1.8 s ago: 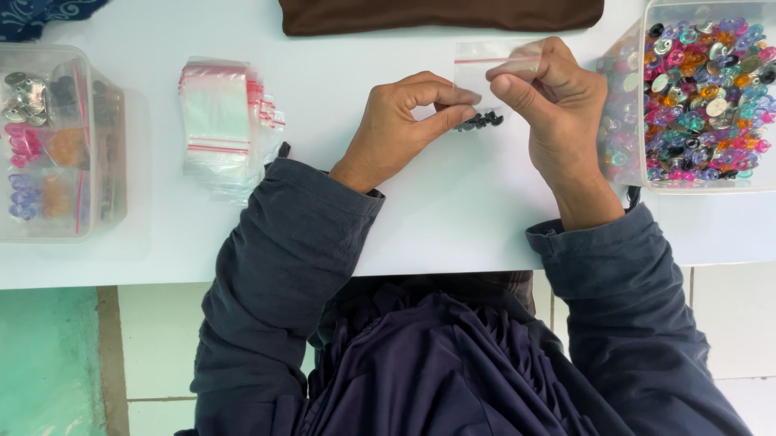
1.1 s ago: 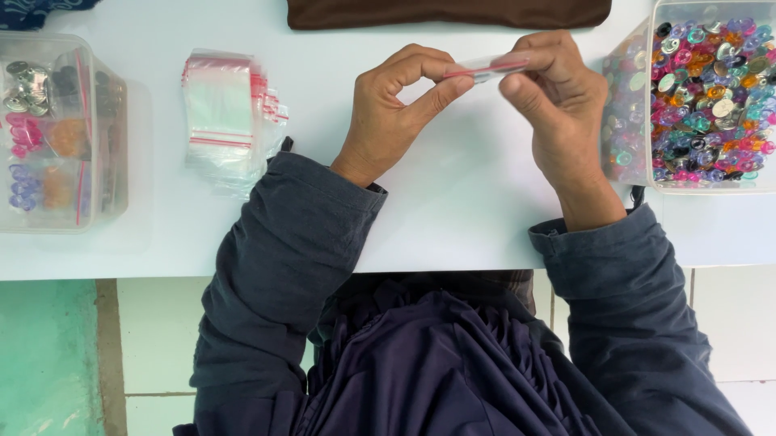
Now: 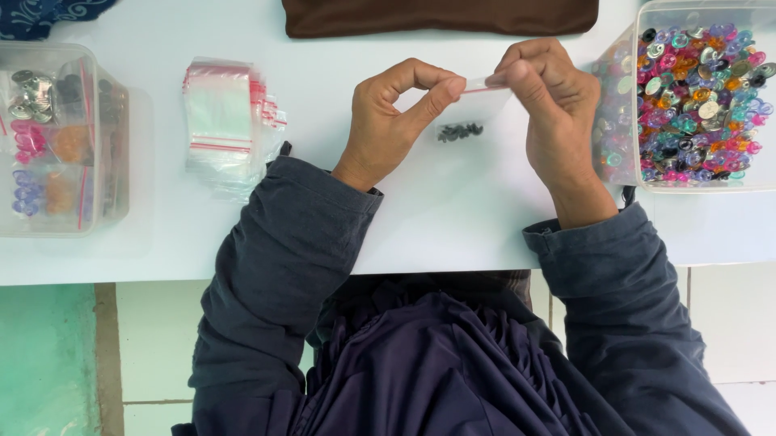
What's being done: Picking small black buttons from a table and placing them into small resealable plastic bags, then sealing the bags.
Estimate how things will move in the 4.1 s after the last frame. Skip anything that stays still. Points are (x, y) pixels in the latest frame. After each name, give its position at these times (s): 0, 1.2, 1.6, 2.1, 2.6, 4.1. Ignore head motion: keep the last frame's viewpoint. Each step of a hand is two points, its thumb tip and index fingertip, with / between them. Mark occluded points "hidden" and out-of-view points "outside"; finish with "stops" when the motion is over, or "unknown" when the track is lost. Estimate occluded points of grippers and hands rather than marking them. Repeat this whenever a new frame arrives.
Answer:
small zip bag of black buttons: (468, 110) (486, 75) (477, 78) (285, 107) outside (49, 214)
left hand: (458, 87)/(456, 94) (461, 90)/(472, 90) (458, 96)/(464, 103) (283, 92)/(296, 80) outside (70, 200)/(47, 200)
right hand: (513, 67)/(494, 85) (507, 60)/(504, 78) (484, 74)/(478, 74) (305, 101)/(297, 76) (83, 203)/(75, 191) (49, 169)/(15, 161)

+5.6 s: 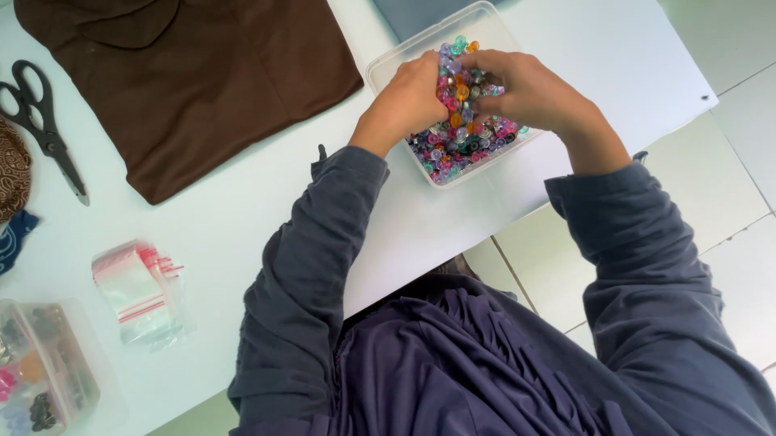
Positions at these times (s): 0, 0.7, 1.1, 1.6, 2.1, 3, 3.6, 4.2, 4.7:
left hand: (440, 110)/(441, 82) (429, 101)/(430, 68) (450, 114)/(454, 91) (432, 149)/(429, 125) (456, 118)/(444, 70) (442, 171)/(466, 120) (427, 116)/(446, 78) (435, 84)/(464, 70) (427, 93)/(452, 87)
right hand: (476, 109)/(454, 69) (500, 95)/(460, 60) (500, 99)/(457, 62) (502, 91)/(459, 60) (490, 92)/(450, 83) (486, 151)/(458, 113) (470, 101)/(462, 75) (479, 80)/(465, 74) (501, 82)/(471, 91)

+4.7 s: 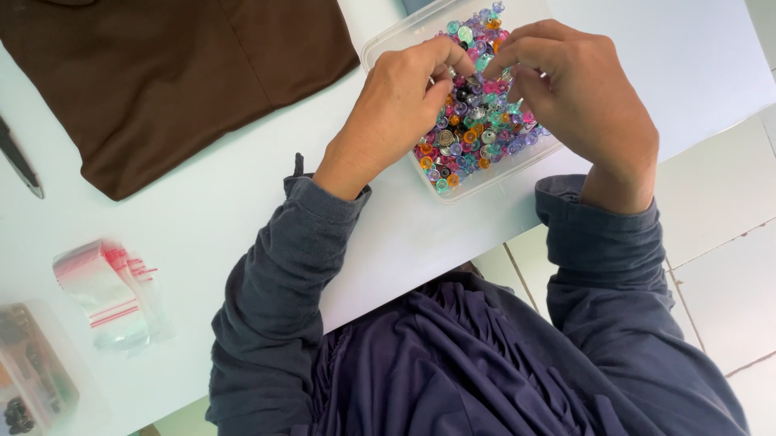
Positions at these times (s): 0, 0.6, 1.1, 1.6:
left hand: (436, 84)/(469, 78) (427, 127)/(440, 133) (447, 118)/(434, 119) (319, 193)/(322, 199)
right hand: (532, 74)/(493, 83) (473, 129)/(458, 121) (467, 129)/(446, 93) (330, 191)/(330, 191)

